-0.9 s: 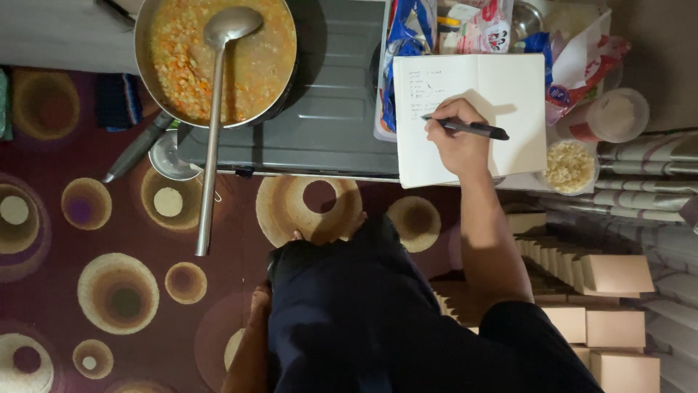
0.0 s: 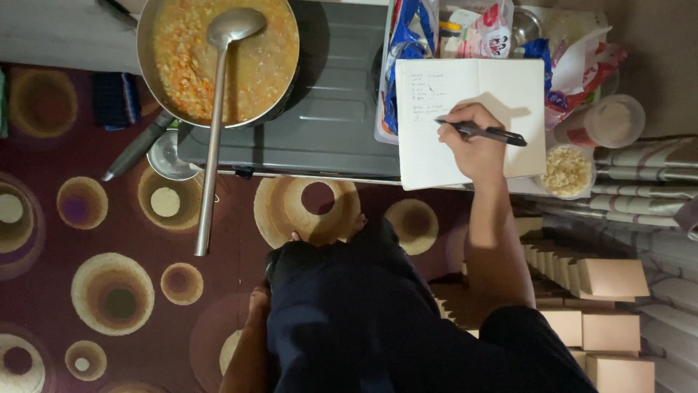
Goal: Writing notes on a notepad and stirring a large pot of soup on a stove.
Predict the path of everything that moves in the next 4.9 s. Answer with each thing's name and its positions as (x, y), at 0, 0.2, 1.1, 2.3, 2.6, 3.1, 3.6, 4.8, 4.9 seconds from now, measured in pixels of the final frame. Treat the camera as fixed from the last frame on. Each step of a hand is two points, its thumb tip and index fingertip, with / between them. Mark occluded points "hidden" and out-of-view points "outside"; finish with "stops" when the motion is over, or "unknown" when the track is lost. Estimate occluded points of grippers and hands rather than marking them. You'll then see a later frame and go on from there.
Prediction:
black pen: (483, 131) (479, 130) (477, 128) (482, 127) (482, 127) (485, 129) (486, 127) (351, 127) (351, 127)
left hand: (266, 287)/(261, 271) (266, 287)/(262, 271) (268, 287)/(262, 273) (268, 288)/(262, 279) (267, 287)/(262, 277) (268, 286)/(264, 274) (267, 287)/(261, 281) (207, 254)/(224, 253) (183, 234)/(201, 226)
right hand: (443, 124)/(451, 118) (439, 122)/(445, 117) (439, 122)/(444, 117) (445, 120)/(449, 117) (447, 121)/(452, 118) (451, 121)/(455, 119) (454, 120)/(457, 118) (334, 173)/(348, 149) (303, 178)/(312, 157)

